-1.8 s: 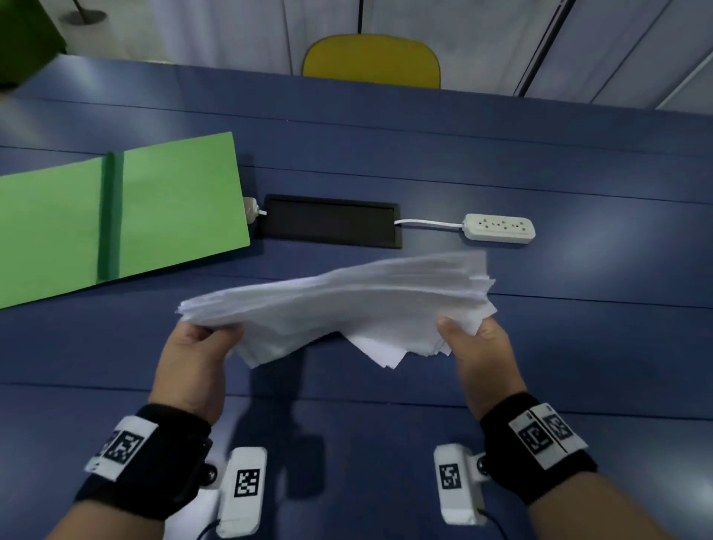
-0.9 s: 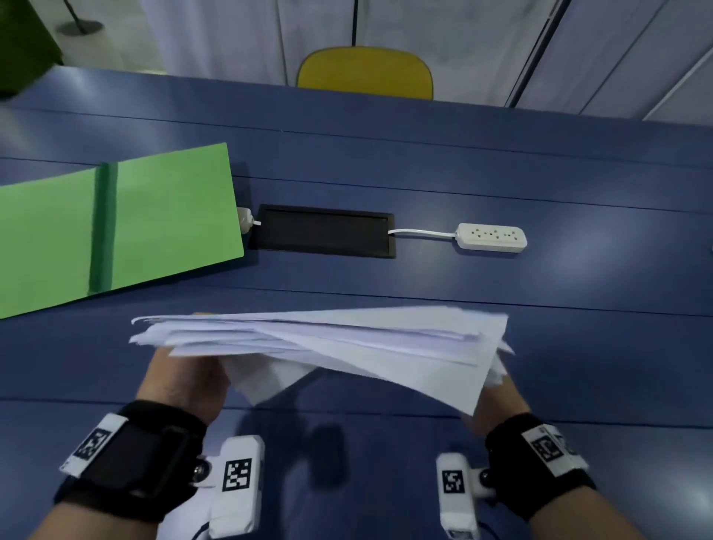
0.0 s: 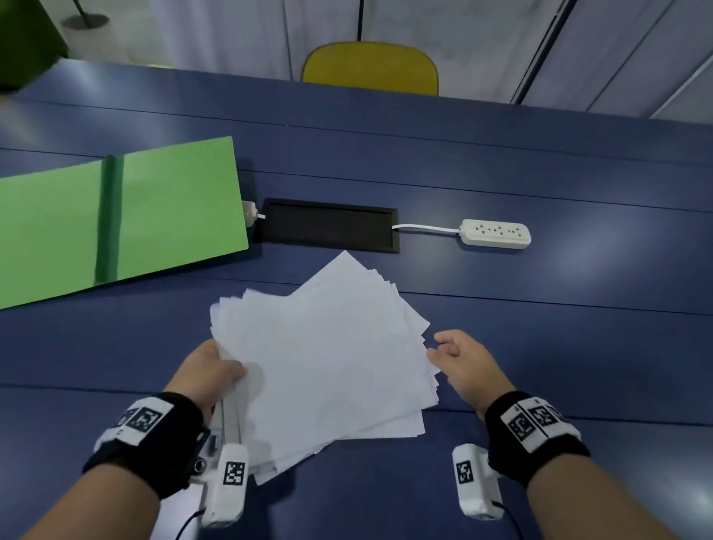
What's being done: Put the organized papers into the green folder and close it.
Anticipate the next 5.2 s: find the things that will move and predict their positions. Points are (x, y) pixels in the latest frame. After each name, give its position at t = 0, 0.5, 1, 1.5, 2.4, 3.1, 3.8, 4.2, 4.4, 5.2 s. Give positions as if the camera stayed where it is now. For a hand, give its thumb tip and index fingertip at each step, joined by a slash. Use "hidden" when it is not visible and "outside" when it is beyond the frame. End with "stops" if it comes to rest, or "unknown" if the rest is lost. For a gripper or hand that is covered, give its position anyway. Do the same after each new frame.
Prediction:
stack of white papers: (323, 365) (318, 377) (333, 401) (323, 393) (363, 444) (344, 434) (339, 422) (334, 411) (332, 411) (313, 399)
left hand: (249, 369)/(252, 354) (246, 388)/(252, 369) (255, 390)/(257, 385) (251, 420)/(254, 409) (316, 389)/(314, 379) (250, 395)/(255, 390) (273, 344)/(275, 338) (262, 366)/(258, 360) (277, 394)/(275, 363) (260, 465)/(265, 448)
right hand: (428, 348)/(434, 335) (432, 334)/(422, 323) (447, 380)/(452, 375) (455, 396)/(463, 417) (411, 403)/(408, 391) (420, 383)/(413, 387) (391, 364)/(410, 335) (394, 396)/(417, 359) (393, 408)/(415, 365) (345, 472)/(342, 453)

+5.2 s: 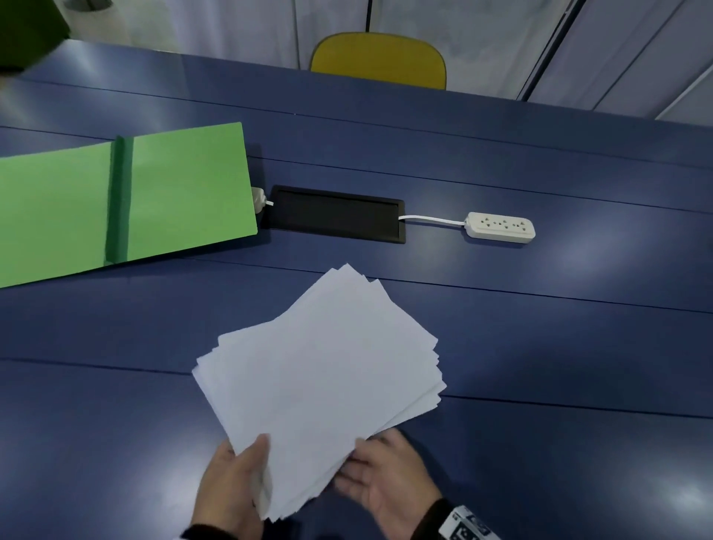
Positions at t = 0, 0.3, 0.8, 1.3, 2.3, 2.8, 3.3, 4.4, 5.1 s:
stack of white papers: (320, 381) (304, 388) (310, 396) (319, 283) (333, 298) (332, 300) (340, 271) (339, 290) (334, 288)
left hand: (268, 442)/(273, 427) (226, 445)/(239, 421) (215, 419)/(218, 395) (226, 338)/(228, 316) (232, 315)/(238, 273) (239, 302)/(232, 270) (241, 291)/(246, 271) (238, 284)/(237, 265) (254, 299)/(251, 280)
right hand: (351, 451)/(348, 434) (454, 368)/(422, 389) (394, 379)/(389, 377) (416, 322)/(408, 304) (429, 312)/(428, 277) (422, 300)/(414, 285) (436, 293)/(424, 276) (426, 303)/(423, 281) (434, 276)/(422, 260)

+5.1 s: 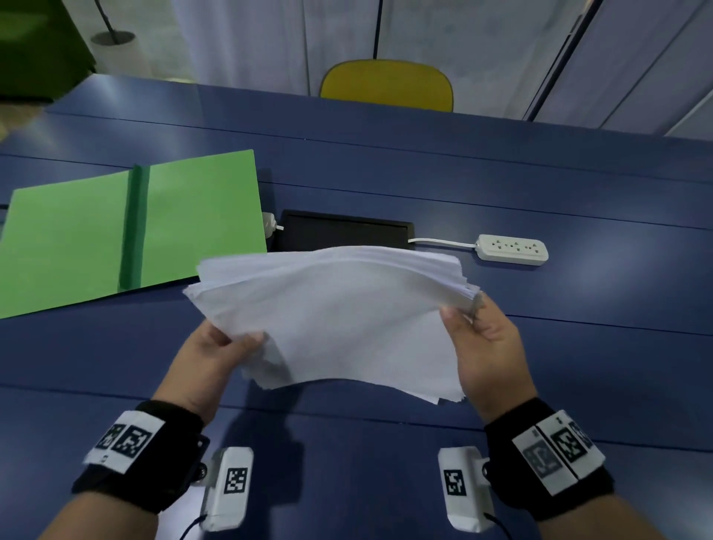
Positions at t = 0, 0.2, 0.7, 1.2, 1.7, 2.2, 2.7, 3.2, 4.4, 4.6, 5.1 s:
stack of white papers: (343, 320) (341, 304) (337, 310) (331, 317) (333, 329) (322, 329) (324, 335) (329, 339) (337, 334) (336, 332) (337, 311)
left hand: (263, 331)/(260, 310) (252, 328)/(254, 308) (248, 348)/(254, 311) (238, 346)/(245, 304) (240, 335)/(237, 299) (228, 326)/(214, 290) (247, 337)/(252, 309) (237, 338)/(236, 302) (243, 351)/(253, 322) (246, 357)/(257, 329) (244, 342)/(249, 305)
right hand: (446, 308)/(433, 292) (445, 312)/(435, 290) (431, 341)/(423, 303) (416, 348)/(412, 316) (428, 349)/(422, 315) (414, 339)/(412, 298) (415, 331)/(409, 320) (413, 334)/(417, 306) (424, 352)/(414, 324) (419, 360)/(408, 334) (426, 341)/(416, 315)

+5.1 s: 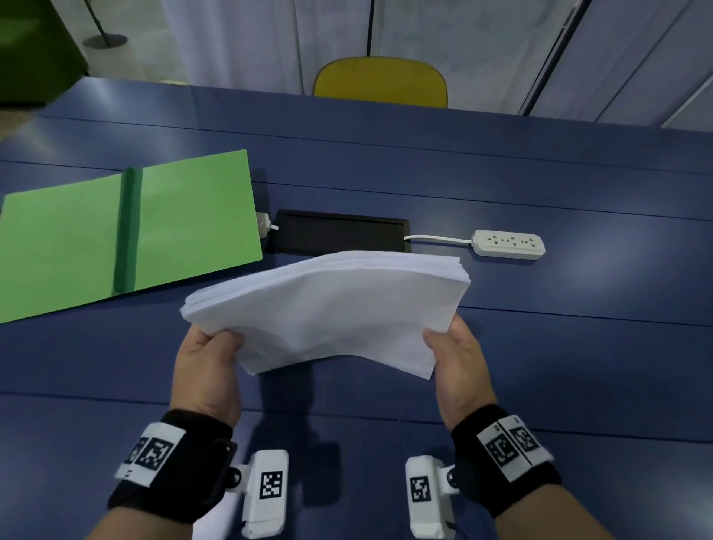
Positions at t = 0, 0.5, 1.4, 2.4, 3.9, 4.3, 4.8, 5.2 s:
stack of white papers: (332, 310) (336, 314) (335, 317) (342, 313) (345, 299) (344, 321) (345, 332) (346, 335)
left hand: (239, 343)/(243, 305) (237, 317)/(242, 295) (234, 321)/(237, 294) (252, 317)/(255, 295) (242, 305)/(244, 291) (257, 336)/(266, 313) (251, 345)/(259, 316) (253, 346)/(265, 323)
right hand: (422, 338)/(412, 311) (428, 317)/(415, 292) (431, 331)/(421, 299) (426, 326)/(414, 305) (445, 311)/(439, 287) (419, 346)/(410, 346) (429, 348)/(416, 326) (424, 354)/(415, 327)

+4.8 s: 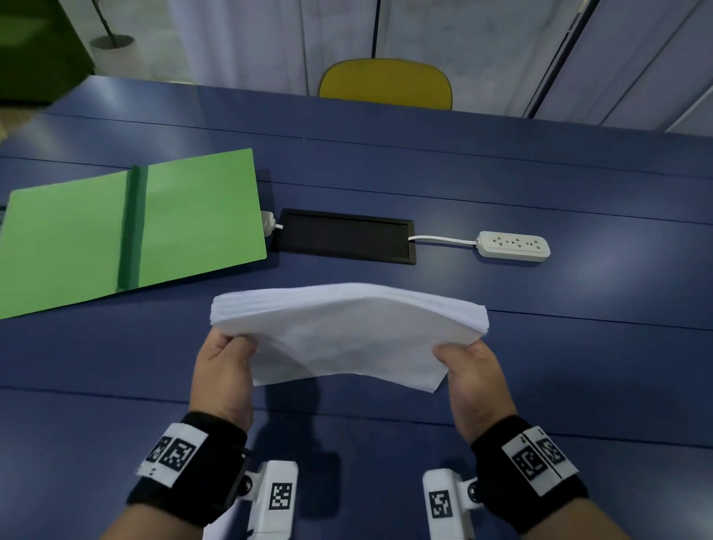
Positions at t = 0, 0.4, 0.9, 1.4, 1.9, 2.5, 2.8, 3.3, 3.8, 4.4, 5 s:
stack of white papers: (350, 331) (351, 334) (343, 333) (344, 303) (344, 292) (348, 313) (345, 316) (345, 314) (350, 317) (347, 310) (368, 299)
left hand: (256, 342)/(264, 313) (257, 344)/(270, 321) (246, 348)/(259, 317) (250, 322)/(260, 301) (244, 305)/(251, 277) (247, 303)/(233, 248) (245, 306)/(255, 257) (241, 302)/(244, 260) (294, 302)/(301, 254) (362, 307)/(375, 291) (298, 264)/(301, 266)
right hand: (434, 348)/(421, 326) (429, 354)/(420, 327) (431, 358)/(422, 322) (437, 337)/(427, 319) (439, 324)/(426, 299) (451, 312)/(471, 261) (452, 316)/(443, 271) (451, 308)/(444, 269) (444, 322)/(434, 312) (445, 321)/(438, 314) (437, 320)/(428, 286)

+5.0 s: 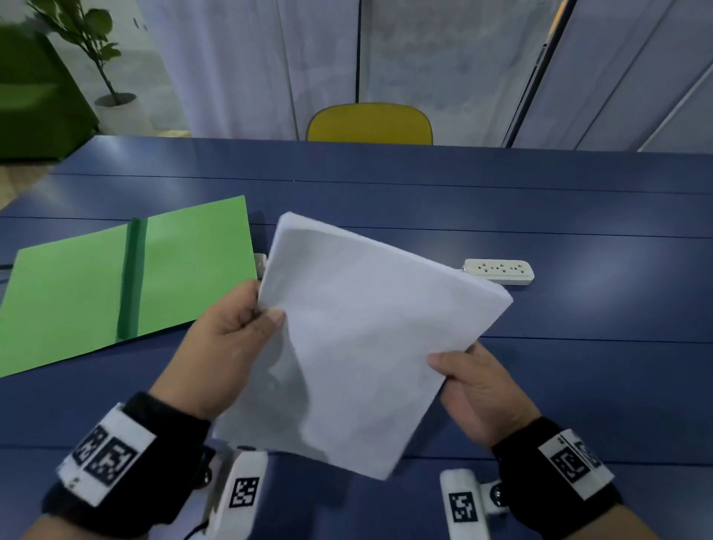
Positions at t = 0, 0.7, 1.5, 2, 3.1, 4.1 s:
stack of white papers: (351, 340) (347, 330) (335, 344) (336, 340) (334, 334) (338, 335)
left hand: (283, 312)/(286, 314) (280, 364)/(285, 353) (242, 316)/(244, 265) (251, 306)/(260, 272) (258, 337)/(265, 308) (275, 353)/(280, 328)
right hand: (418, 356)/(411, 322) (396, 352)/(389, 331) (411, 313)/(436, 251) (414, 305)/(407, 272) (402, 342)/(384, 310) (398, 356)/(380, 329)

